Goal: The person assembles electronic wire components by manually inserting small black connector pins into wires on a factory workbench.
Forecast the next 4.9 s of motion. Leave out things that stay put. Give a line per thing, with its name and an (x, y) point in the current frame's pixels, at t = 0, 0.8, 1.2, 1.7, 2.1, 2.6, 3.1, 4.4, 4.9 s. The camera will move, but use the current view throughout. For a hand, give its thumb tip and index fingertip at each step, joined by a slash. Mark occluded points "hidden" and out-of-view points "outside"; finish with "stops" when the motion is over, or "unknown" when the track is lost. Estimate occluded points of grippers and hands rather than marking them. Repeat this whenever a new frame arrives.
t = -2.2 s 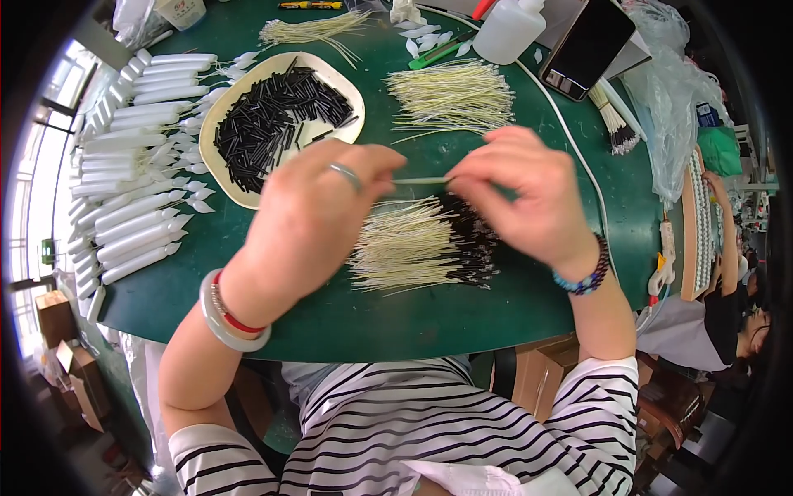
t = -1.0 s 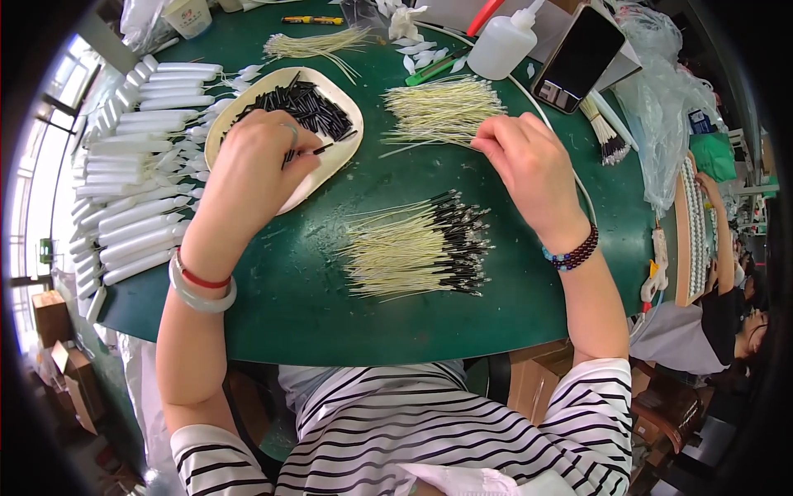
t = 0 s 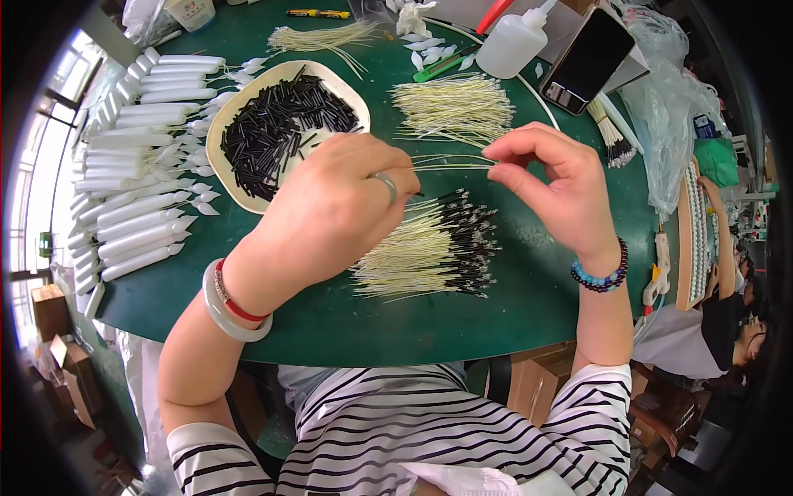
thin cream LED wire: (446, 166) (452, 191) (450, 195) (437, 197) (431, 203) (426, 195) (422, 205) hidden hidden
thin cream LED wire: (446, 155) (446, 155) (446, 155) (446, 155) (446, 155) (446, 155) (441, 155) (449, 182) (444, 196)
small black connector sleeve: (418, 193) (422, 192) (421, 197) (427, 197) (428, 203) (447, 194) (449, 197) hidden hidden
left hand: (393, 195)/(405, 187) (383, 201)/(417, 188) (386, 202)/(420, 190) (390, 201)/(418, 187) (401, 203)/(416, 189) (386, 194)/(394, 183) (392, 204)/(394, 195) (385, 216)/(380, 212) (388, 211)/(418, 194)
right hand: (490, 174)/(488, 156) (467, 196)/(453, 183) (466, 197)/(451, 189) (446, 205)/(444, 189) (437, 225)/(441, 203) (445, 203)/(466, 195) (470, 163)/(481, 150) (464, 194)/(459, 179) (456, 196)/(448, 191)

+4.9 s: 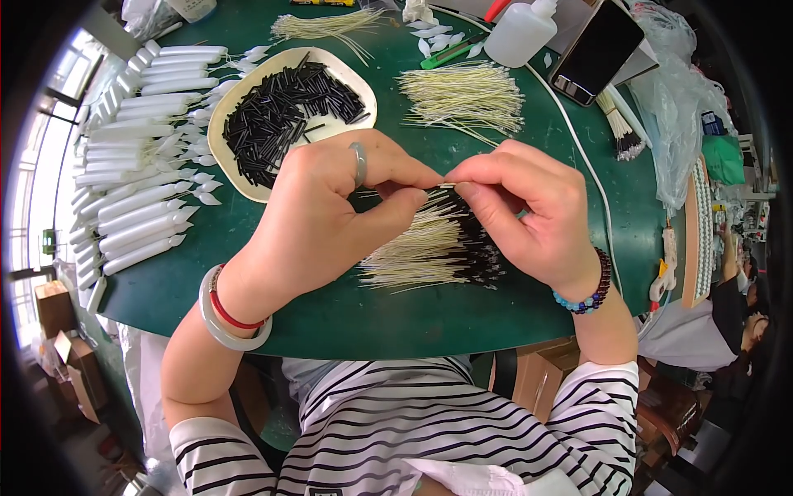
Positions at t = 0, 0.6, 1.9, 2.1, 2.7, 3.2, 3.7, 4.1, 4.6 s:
thin cream LED wire: (455, 185) (451, 186) (443, 163) (438, 180) (424, 179) (414, 186) stops
small black connector sleeve: (432, 187) (433, 188) (472, 174) (462, 182) (448, 178) (454, 178) stops
small black connector sleeve: hidden hidden hidden hidden hidden hidden hidden (353, 115) (380, 141)
left hand: (396, 200)/(427, 183) (399, 197)/(429, 181) (391, 183)/(398, 172) (397, 192)/(401, 184) (378, 188)/(392, 178) (304, 134)/(305, 119) (313, 120)/(307, 116) (335, 120)/(341, 110) (360, 146)/(372, 135)
right hand: (467, 185)/(459, 179) (468, 188)/(463, 180) (471, 188)/(480, 178) (462, 193)/(469, 181) (482, 172)/(494, 148) (505, 128)/(520, 125) (513, 130)/(510, 118) (512, 155)/(520, 146) (509, 134)/(518, 128)

